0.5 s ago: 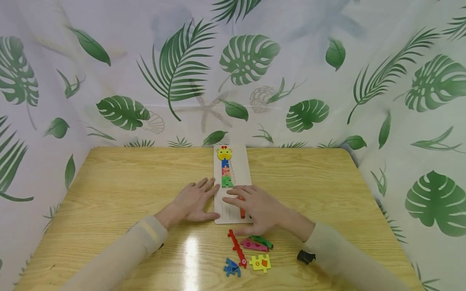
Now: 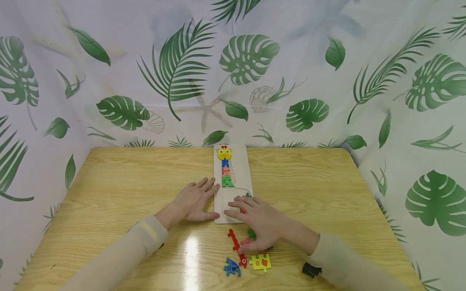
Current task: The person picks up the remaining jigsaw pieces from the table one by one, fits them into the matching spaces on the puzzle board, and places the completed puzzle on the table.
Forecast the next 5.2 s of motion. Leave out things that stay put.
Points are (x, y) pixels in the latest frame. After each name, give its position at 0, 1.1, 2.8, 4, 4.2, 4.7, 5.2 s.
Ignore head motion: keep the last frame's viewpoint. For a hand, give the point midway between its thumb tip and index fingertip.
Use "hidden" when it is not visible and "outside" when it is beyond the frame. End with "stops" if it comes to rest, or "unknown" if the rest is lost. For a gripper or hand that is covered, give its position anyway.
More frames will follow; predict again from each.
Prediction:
long red puzzle piece: (238, 248) (238, 248) (239, 249) (238, 231) (239, 224) (241, 211) (241, 202)
right hand: (238, 222) (238, 240) (240, 241) (241, 225) (242, 219) (244, 207) (245, 197)

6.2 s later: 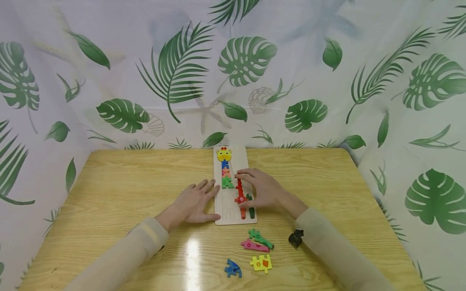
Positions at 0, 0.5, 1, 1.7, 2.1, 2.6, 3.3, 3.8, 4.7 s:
long red puzzle piece: (240, 191) (239, 187) (238, 184) (236, 180) (236, 178) (234, 177) (233, 175) stops
right hand: (243, 187) (242, 183) (240, 180) (239, 177) (239, 175) (237, 174) stops

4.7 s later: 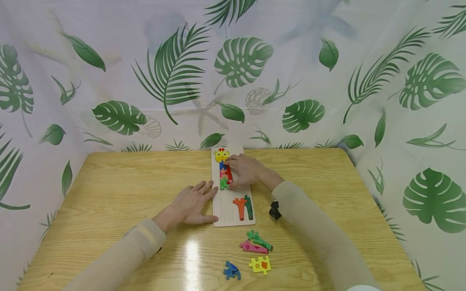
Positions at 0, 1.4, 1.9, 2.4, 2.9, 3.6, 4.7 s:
right hand: (233, 172) (233, 173) (234, 173) (233, 173) (234, 174) (237, 179) (242, 193)

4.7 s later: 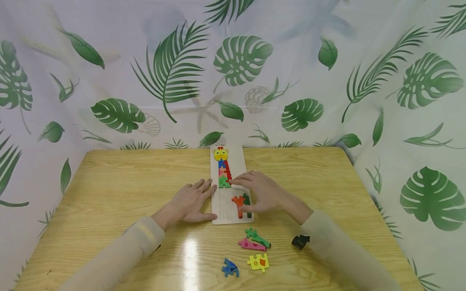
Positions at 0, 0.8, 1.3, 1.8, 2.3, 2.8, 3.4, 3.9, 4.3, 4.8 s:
right hand: (241, 191) (248, 208) (252, 220) (253, 231) (256, 241) (258, 247) (257, 251) (258, 254) (260, 256) (261, 258)

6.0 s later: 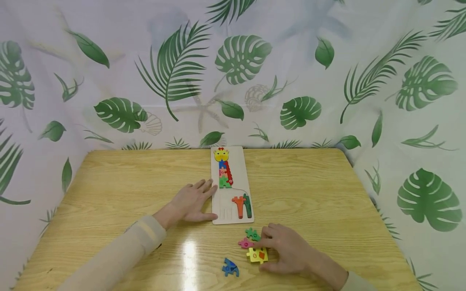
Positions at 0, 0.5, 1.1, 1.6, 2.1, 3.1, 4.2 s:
yellow puzzle piece with orange diamond: (258, 255) (256, 246) (255, 228) (253, 223) (252, 221) (266, 206) (270, 206)
right hand: (260, 249) (258, 242) (257, 224) (256, 219) (255, 218) (269, 204) (272, 203)

